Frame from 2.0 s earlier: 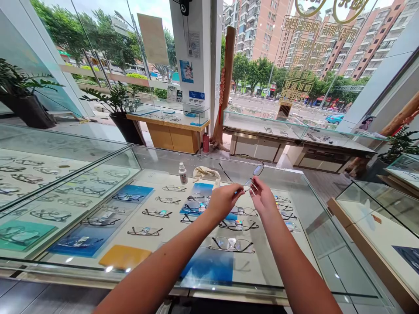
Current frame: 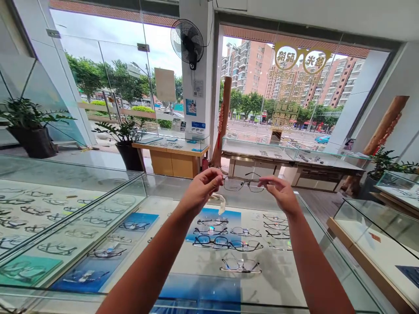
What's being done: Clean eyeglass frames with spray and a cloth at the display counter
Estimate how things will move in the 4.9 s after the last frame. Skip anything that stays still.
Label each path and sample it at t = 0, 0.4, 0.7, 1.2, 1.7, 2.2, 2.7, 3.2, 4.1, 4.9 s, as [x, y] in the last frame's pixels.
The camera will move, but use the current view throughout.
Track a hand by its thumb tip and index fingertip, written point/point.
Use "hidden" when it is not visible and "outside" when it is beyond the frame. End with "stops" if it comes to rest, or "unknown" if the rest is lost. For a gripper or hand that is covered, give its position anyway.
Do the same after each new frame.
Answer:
thin dark-rimmed eyeglasses: [244, 184] [253, 168] [252, 167] [249, 162] [253, 165] [253, 165] [252, 166] [255, 166] stops
left hand: [226, 178]/[222, 179] [223, 157]/[224, 162] [228, 162]/[226, 161] [226, 161]/[226, 159] [227, 164]/[225, 158] [228, 162]/[224, 157] [229, 161]/[225, 157] [233, 162]/[228, 159] [234, 163]/[230, 161] [233, 167]/[231, 164]
right hand: [264, 186]/[260, 181] [282, 173]/[280, 165] [274, 168]/[276, 165] [270, 166]/[274, 162] [276, 169]/[279, 166] [275, 170]/[280, 167] [275, 171]/[278, 169] [279, 171]/[281, 169] [280, 171]/[283, 169] [278, 167]/[283, 166]

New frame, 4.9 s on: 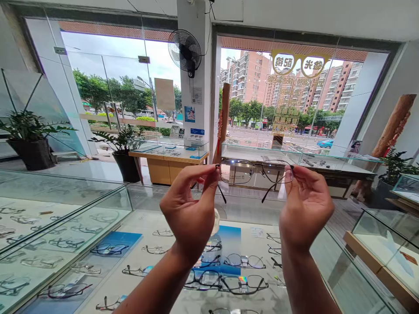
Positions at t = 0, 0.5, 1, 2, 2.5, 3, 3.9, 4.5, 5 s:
thin dark-rimmed eyeglasses: [255, 172] [256, 174] [253, 174] [251, 166] [249, 167] [248, 167] [245, 167] [243, 168] [237, 173]
left hand: [220, 174]/[215, 169] [221, 175]/[216, 170] [220, 168]/[214, 164] [213, 163]/[213, 160] [212, 164]/[210, 161] [214, 164]/[212, 162] [216, 162]/[216, 156] [216, 160]/[217, 157] [219, 159]/[219, 160]
right hand: [287, 173]/[294, 171] [289, 173]/[297, 171] [290, 178]/[295, 174] [286, 171]/[286, 163] [282, 170]/[282, 165] [283, 169]/[283, 167] [280, 167]/[281, 166] [273, 167]/[273, 165] [259, 172]/[255, 170]

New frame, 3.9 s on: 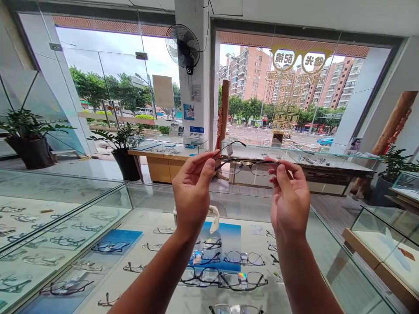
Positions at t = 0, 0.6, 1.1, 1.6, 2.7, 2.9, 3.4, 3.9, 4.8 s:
thin dark-rimmed eyeglasses: [244, 165] [242, 166] [237, 171] [231, 182] [247, 179] [252, 193] [254, 229] [251, 236] [214, 259]
left hand: [214, 160]/[215, 154] [214, 158]/[216, 155] [218, 157]/[218, 158] [227, 166]/[226, 165] [246, 184]/[245, 189] [248, 197]/[247, 201] [247, 234]/[248, 234] [249, 238]/[246, 234] [205, 269]/[208, 265]
right hand: [279, 164]/[280, 164] [273, 164]/[273, 162] [259, 170]/[255, 168] [237, 184]/[236, 186] [249, 197]/[247, 188] [294, 229]/[290, 224] [356, 308]/[356, 293] [354, 305]/[354, 290] [355, 301]/[356, 288]

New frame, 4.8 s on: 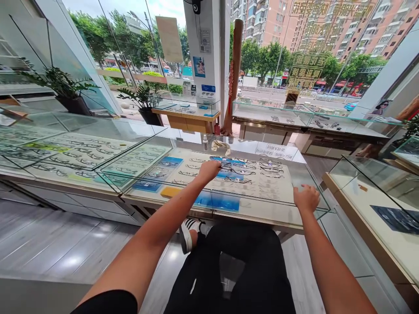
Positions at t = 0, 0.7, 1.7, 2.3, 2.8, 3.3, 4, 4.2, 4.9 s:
thin dark-rimmed eyeglasses: [224, 166] [222, 163] [228, 130] [230, 139] [237, 139] [240, 139] [245, 144] [245, 144] [249, 143]
left hand: [219, 168]/[221, 169] [219, 166]/[217, 168] [228, 128]/[227, 130] [230, 137]/[230, 140] [235, 141]/[235, 142] [237, 143]/[237, 144] [242, 148]/[243, 149] [230, 140]/[231, 138] [207, 141]/[205, 140]
right hand: [297, 187]/[302, 185] [299, 187]/[302, 186] [245, 154]/[243, 148] [237, 154]/[236, 151] [236, 154]/[238, 143] [247, 148]/[253, 137] [240, 150]/[240, 147] [241, 149]/[240, 146] [248, 146]/[245, 146]

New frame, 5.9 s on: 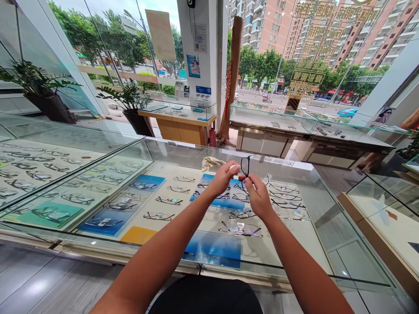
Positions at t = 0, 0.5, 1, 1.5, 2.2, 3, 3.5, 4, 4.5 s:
thin dark-rimmed eyeglasses: [245, 174] [253, 171] [261, 168] stops
small white spray bottle: [232, 170] [235, 171] [226, 162] [178, 160] [180, 161] [183, 164] stops
beige cleaning cloth: [211, 164] [211, 164] [211, 164] [211, 164] [211, 164] [216, 169] [219, 171] stops
left hand: [240, 166]/[237, 174] [242, 167]/[239, 176] [230, 159]/[230, 165] [185, 162]/[181, 159] [187, 158]/[171, 149] unknown
right hand: [246, 178]/[238, 181] [255, 173]/[245, 174] [263, 169]/[252, 170] stops

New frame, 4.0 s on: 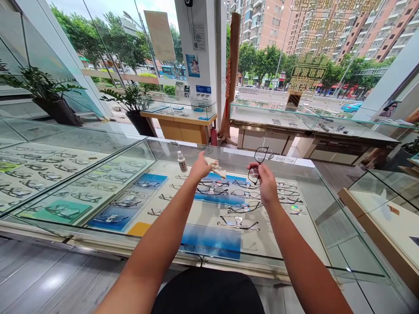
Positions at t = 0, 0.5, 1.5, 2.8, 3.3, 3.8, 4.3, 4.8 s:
thin dark-rimmed eyeglasses: [258, 165] [257, 165] [257, 165] [255, 165] [248, 169] [240, 176] stops
beige cleaning cloth: [215, 167] [217, 167] [220, 176] [229, 171] [229, 170] [228, 172] [232, 170] [238, 168]
left hand: [214, 169]/[206, 155] [215, 160]/[207, 153] [226, 165]/[223, 170] [235, 162]/[229, 152] [236, 161]/[232, 162] [238, 167]/[233, 165] [239, 165]/[224, 173] [242, 164]/[240, 169]
right hand: [259, 165]/[250, 166] [259, 165]/[250, 166] [258, 164]/[250, 166] [256, 165]/[248, 168] [249, 169]/[241, 174] [240, 176]/[239, 187] stops

